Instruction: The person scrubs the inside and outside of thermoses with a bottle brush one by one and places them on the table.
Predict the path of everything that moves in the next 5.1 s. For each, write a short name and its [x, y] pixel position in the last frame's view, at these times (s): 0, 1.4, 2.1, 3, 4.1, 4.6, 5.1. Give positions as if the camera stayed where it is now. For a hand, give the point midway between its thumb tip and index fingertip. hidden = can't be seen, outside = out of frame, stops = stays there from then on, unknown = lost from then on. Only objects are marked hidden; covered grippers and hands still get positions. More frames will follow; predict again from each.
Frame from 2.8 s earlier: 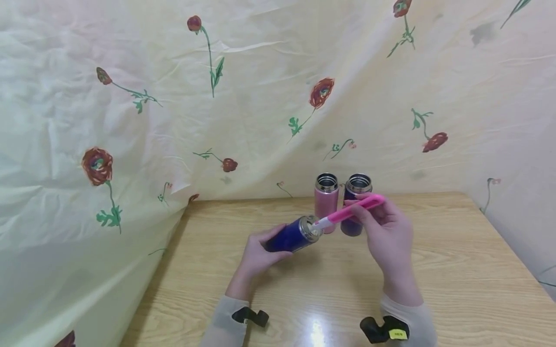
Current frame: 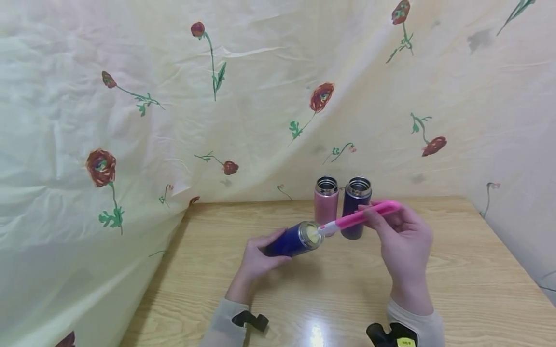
pink-handled bottle brush with yellow sponge: [335, 226] [348, 221] [359, 223] [438, 210] [374, 219] [381, 214] [387, 214]
right hand: [377, 207] [402, 203] [422, 204] [531, 216] [440, 203] [446, 204] [450, 203]

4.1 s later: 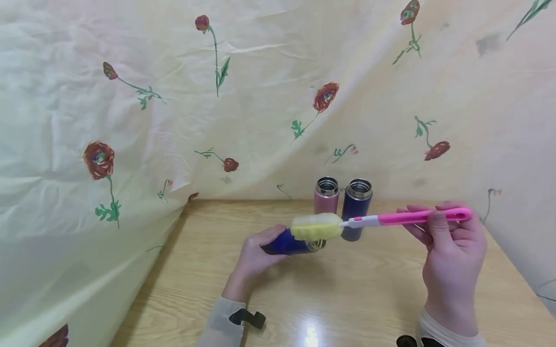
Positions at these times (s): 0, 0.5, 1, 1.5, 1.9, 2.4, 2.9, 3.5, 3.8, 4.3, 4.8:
tall bright blue thermos: [291, 243] [292, 241] [289, 238] [289, 236] [288, 235] [289, 235] [289, 234] [288, 235] [288, 235] [286, 234] [289, 229]
pink-handled bottle brush with yellow sponge: [376, 221] [383, 216] [389, 216] [390, 221] [387, 224] [386, 229] [381, 234] [380, 236] [378, 236] [382, 231] [398, 207]
left hand: [295, 243] [295, 243] [293, 240] [292, 239] [291, 238] [291, 237] [291, 238] [292, 238] [292, 238] [292, 237] [293, 224]
right hand: [442, 206] [448, 207] [452, 207] [450, 209] [443, 210] [439, 212] [434, 214] [436, 215] [436, 217] [450, 215] [472, 208]

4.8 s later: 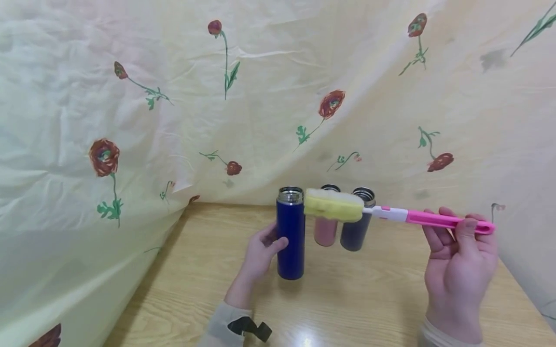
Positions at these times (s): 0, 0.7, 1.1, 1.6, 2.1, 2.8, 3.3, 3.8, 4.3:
tall bright blue thermos: [291, 234] [299, 239] [300, 242] [301, 241] [300, 241] [300, 244] [294, 238] [290, 234] [297, 242]
pink-handled bottle brush with yellow sponge: [401, 215] [386, 211] [383, 211] [384, 212] [381, 213] [384, 216] [367, 232] [358, 251] [371, 227]
left hand: [295, 229] [302, 228] [305, 230] [308, 231] [304, 228] [306, 230] [297, 224] [294, 221] [301, 227]
right hand: [477, 219] [450, 215] [449, 215] [449, 214] [445, 214] [445, 215] [421, 216] [405, 222] [430, 214]

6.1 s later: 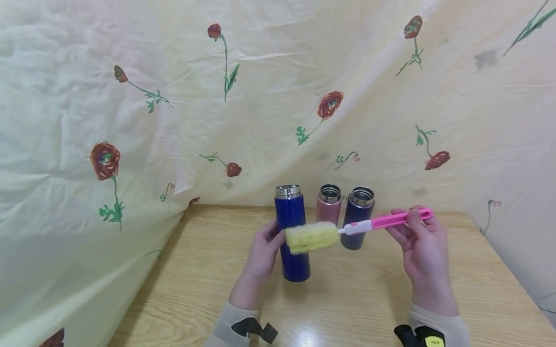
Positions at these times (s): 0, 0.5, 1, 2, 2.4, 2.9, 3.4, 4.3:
tall bright blue thermos: [293, 234] [290, 232] [298, 238] [301, 246] [297, 243] [291, 236] [296, 243] [299, 246]
pink-handled bottle brush with yellow sponge: [365, 226] [352, 250] [368, 228] [382, 212] [372, 219] [355, 249] [372, 222] [381, 217]
left hand: [297, 222] [294, 220] [301, 224] [311, 235] [302, 228] [294, 223] [301, 228] [308, 235]
right hand: [420, 212] [395, 218] [422, 210] [444, 210] [430, 210] [399, 219] [429, 211] [444, 210]

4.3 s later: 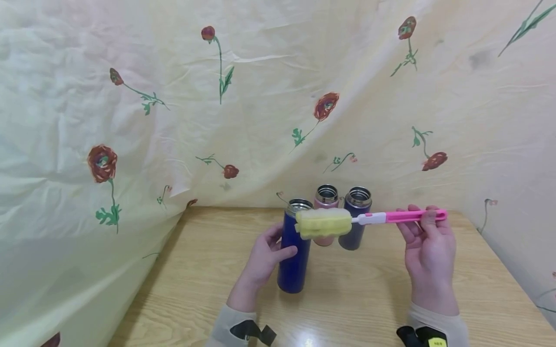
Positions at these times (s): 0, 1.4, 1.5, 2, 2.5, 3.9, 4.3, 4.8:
tall bright blue thermos: [295, 248] [291, 242] [292, 243] [293, 246] [293, 249] [293, 246] [292, 247] [302, 259]
pink-handled bottle brush with yellow sponge: [378, 218] [355, 254] [355, 254] [368, 233] [370, 218] [357, 260] [356, 256] [368, 227]
left hand: [305, 236] [295, 227] [295, 227] [297, 229] [303, 233] [296, 227] [295, 228] [306, 238]
right hand: [440, 210] [398, 220] [397, 220] [422, 212] [430, 212] [394, 225] [394, 222] [417, 214]

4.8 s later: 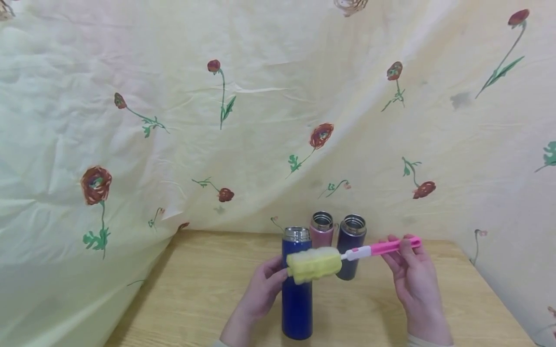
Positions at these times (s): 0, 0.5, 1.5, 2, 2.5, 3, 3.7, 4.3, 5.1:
tall bright blue thermos: [297, 285] [297, 280] [295, 277] [293, 275] [279, 261] [269, 243] stops
pink-handled bottle brush with yellow sponge: [363, 252] [366, 248] [365, 240] [361, 243] [344, 267] [333, 283] [332, 281] [336, 282] [344, 280]
left hand: [302, 263] [306, 265] [306, 260] [296, 254] [282, 243] [269, 227] stops
right hand: [411, 239] [419, 238] [417, 239] [408, 240] [385, 245] [377, 257] [380, 263] [384, 266] [393, 265]

